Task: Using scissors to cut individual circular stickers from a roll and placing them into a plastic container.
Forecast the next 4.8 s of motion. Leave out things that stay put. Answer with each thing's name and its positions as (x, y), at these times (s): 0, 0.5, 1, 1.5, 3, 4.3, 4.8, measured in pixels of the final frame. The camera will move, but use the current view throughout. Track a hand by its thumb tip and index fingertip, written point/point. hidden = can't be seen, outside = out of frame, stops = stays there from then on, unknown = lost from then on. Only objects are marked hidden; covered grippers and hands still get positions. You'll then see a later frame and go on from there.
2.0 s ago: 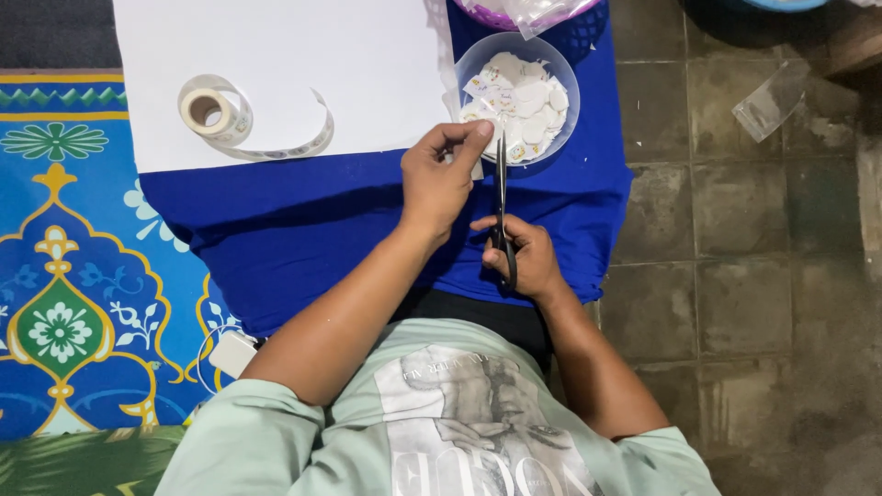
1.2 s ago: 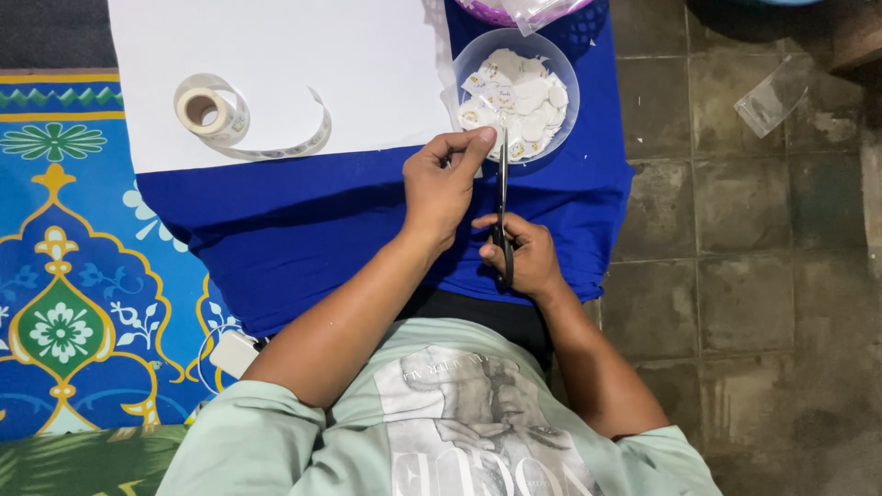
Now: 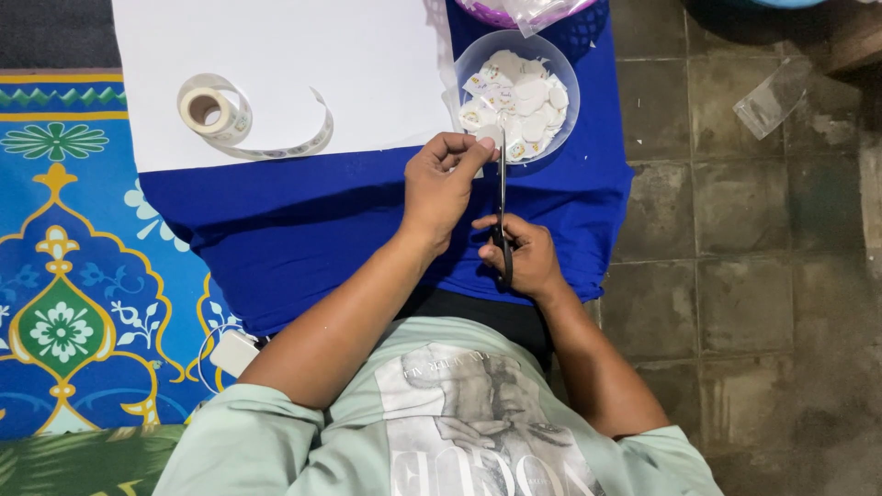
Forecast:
left hand: (492, 143)/(486, 147) (484, 149)/(476, 141) (482, 144)/(472, 143) (486, 144)/(474, 146) (480, 143)/(467, 107) (473, 141)/(451, 105) (479, 143)/(457, 104)

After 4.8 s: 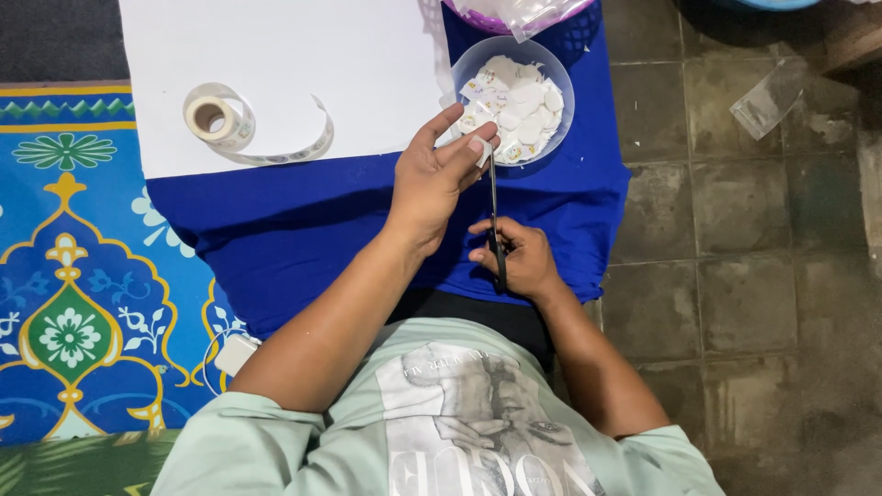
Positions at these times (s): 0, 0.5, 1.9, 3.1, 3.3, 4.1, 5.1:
black-handled scissors: (495, 218) (496, 217) (504, 218) (518, 216) (517, 216) (512, 220) (508, 218)
small white sticker piece: (481, 149) (483, 151) (483, 134) (505, 224) (504, 225) (497, 233) (486, 156)
left hand: (475, 148)/(453, 111) (475, 149)/(453, 112) (480, 136)/(476, 108) (503, 219)/(505, 202) (500, 220)/(503, 202) (484, 232)/(488, 221) (480, 157)/(478, 147)
right hand: (470, 257)/(475, 233) (469, 262)/(473, 234) (476, 252)/(482, 229) (490, 236)/(496, 236) (490, 235)/(495, 235) (488, 239)/(489, 234) (475, 259)/(480, 229)

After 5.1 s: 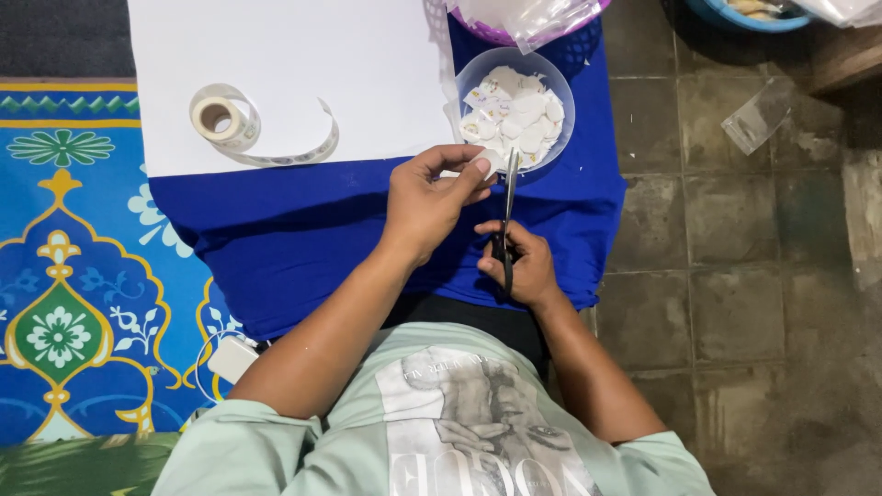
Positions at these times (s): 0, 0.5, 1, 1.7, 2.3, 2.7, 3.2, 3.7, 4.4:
small white sticker piece: (489, 161) (490, 162) (487, 164) (489, 167) (479, 163) (481, 159) (484, 167) (484, 168) (472, 168)
left hand: (483, 162)/(481, 153) (483, 162)/(480, 155) (479, 164)/(476, 155) (485, 169)/(480, 159) (472, 167)/(469, 158) (478, 167)/(467, 162) (481, 173)/(473, 170) (483, 176)/(474, 165) (472, 168)/(471, 155)

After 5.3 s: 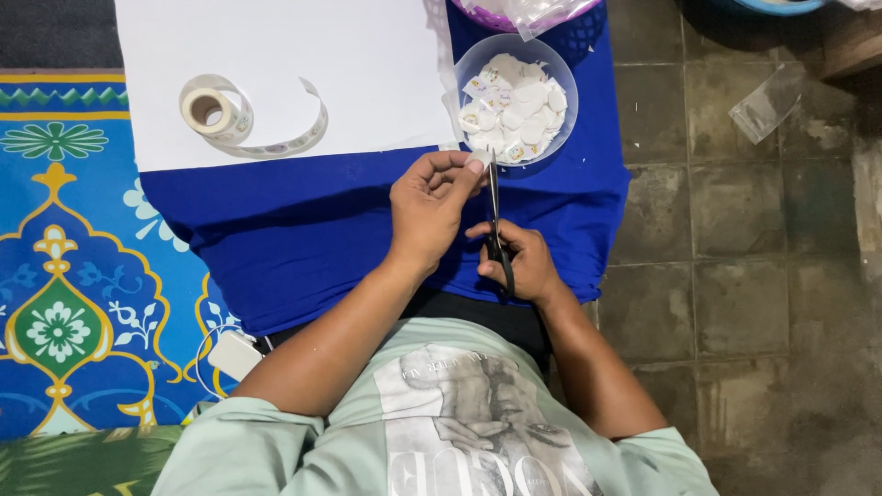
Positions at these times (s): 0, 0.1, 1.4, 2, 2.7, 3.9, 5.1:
small white sticker piece: hidden hidden (471, 170) (471, 170) (478, 171) (440, 164) (459, 163)
left hand: (477, 165)/(470, 159) (478, 165)/(471, 159) (477, 122)/(478, 89) (455, 184)/(456, 163) (465, 187)/(475, 175) (442, 159)/(439, 155) (455, 163)/(438, 147)
right hand: (474, 271)/(472, 235) (483, 274)/(473, 238) (481, 254)/(483, 231) (480, 251)/(483, 231) (475, 254)/(480, 233) (472, 255)/(477, 235) (470, 270)/(472, 238)

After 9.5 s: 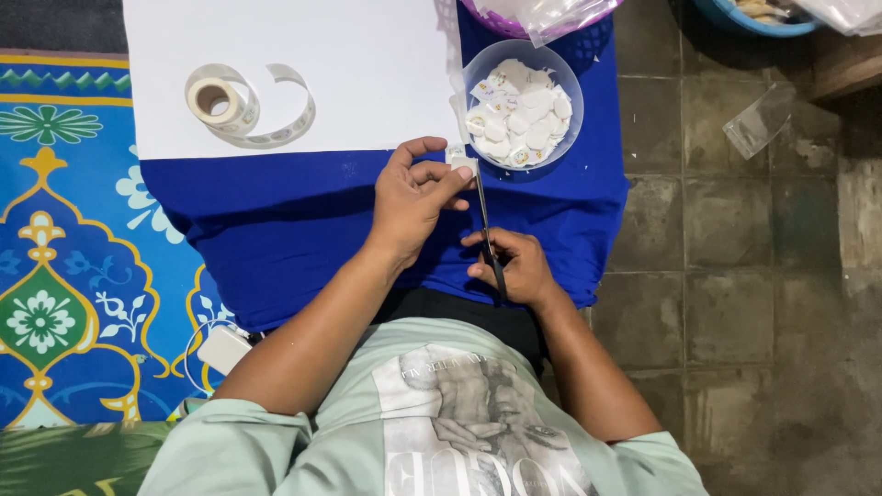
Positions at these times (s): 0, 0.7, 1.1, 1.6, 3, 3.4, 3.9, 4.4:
black-handled scissors: (487, 229) (490, 227) (485, 230) (482, 231) (525, 275) (525, 275) (523, 266) (507, 250)
small white sticker piece: (466, 168) (461, 169) (459, 169) (455, 167) (503, 209) (505, 209) (499, 200) (475, 186)
left hand: (464, 173)/(440, 145) (461, 173)/(437, 150) (459, 174)/(435, 152) (456, 173)/(436, 154) (503, 223)/(472, 182) (504, 223)/(476, 184) (498, 213)/(474, 193) (470, 184)/(474, 169)
right hand: (465, 273)/(467, 246) (473, 270)/(470, 246) (467, 270)/(467, 247) (465, 278)/(465, 247) (491, 341)/(486, 282) (491, 341)/(489, 282) (491, 327)/(491, 276) (493, 304)/(480, 265)

